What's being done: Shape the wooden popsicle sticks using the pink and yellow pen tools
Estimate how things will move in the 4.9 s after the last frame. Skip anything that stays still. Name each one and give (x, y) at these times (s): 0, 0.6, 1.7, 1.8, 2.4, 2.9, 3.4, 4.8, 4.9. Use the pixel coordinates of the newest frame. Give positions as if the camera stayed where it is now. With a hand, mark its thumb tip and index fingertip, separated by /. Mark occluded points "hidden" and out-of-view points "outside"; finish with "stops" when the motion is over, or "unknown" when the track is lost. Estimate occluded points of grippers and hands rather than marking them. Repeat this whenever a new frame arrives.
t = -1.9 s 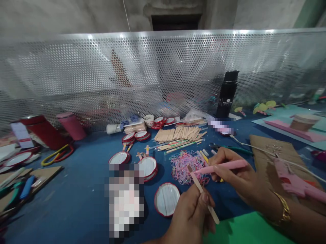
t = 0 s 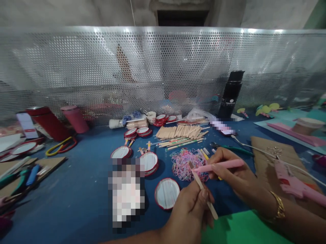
pink pen: (220, 166) (220, 164) (218, 163) (219, 162) (221, 163) (232, 138) (235, 127) (222, 152) (219, 155)
left hand: (209, 185)/(212, 201) (207, 183)/(211, 199) (209, 183)/(211, 199) (209, 183)/(210, 198) (209, 185)/(211, 200) (210, 187)/(212, 202) (212, 189)/(213, 203) (215, 181)/(210, 192) (218, 182)/(212, 194)
right hand: (212, 163)/(214, 170) (214, 162)/(217, 171) (211, 162)/(215, 169) (213, 161)/(215, 168) (213, 162)/(217, 169) (225, 134)/(221, 135) (229, 125)/(225, 126) (217, 149)/(210, 147) (217, 151)/(211, 151)

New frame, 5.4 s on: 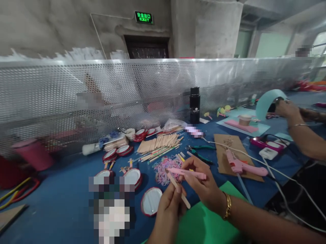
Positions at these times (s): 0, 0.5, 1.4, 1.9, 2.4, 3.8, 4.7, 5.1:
wooden popsicle stick: (178, 188) (177, 191) (172, 193) (176, 193) stops
pink pen: (187, 173) (189, 173) (181, 159) (186, 170) (189, 167) (192, 167) (189, 169) (187, 169)
left hand: (183, 184)/(186, 197) (181, 184)/(187, 194) (173, 184)/(179, 199) (182, 188)/(183, 195) (185, 188)/(185, 192) (186, 188)/(185, 194) stops
right hand: (185, 174)/(183, 174) (184, 174)/(180, 171) (173, 160)/(172, 158) (178, 165)/(179, 172) (178, 166)/(179, 168) (182, 165)/(187, 171) (180, 167)/(183, 174) (179, 168)/(183, 174)

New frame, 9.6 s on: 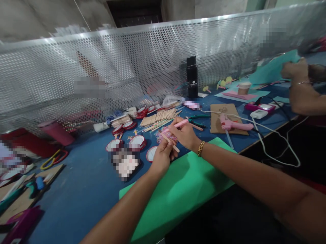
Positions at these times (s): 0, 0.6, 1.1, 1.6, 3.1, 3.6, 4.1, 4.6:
wooden popsicle stick: (171, 143) (170, 143) (170, 143) (170, 143) (171, 142) (173, 139) (172, 131) (173, 133)
left hand: (175, 139)/(175, 145) (174, 139)/(175, 145) (174, 139)/(175, 145) (174, 139)/(175, 145) (176, 139)/(176, 147) (179, 137)/(178, 146) (178, 129)/(180, 132) (179, 129)/(178, 135)
right hand: (169, 126)/(173, 130) (169, 126)/(172, 130) (170, 125)/(173, 129) (170, 126)/(173, 130) (172, 124)/(168, 124) (171, 127)/(169, 127) (174, 123)/(174, 123) (171, 126)/(173, 123)

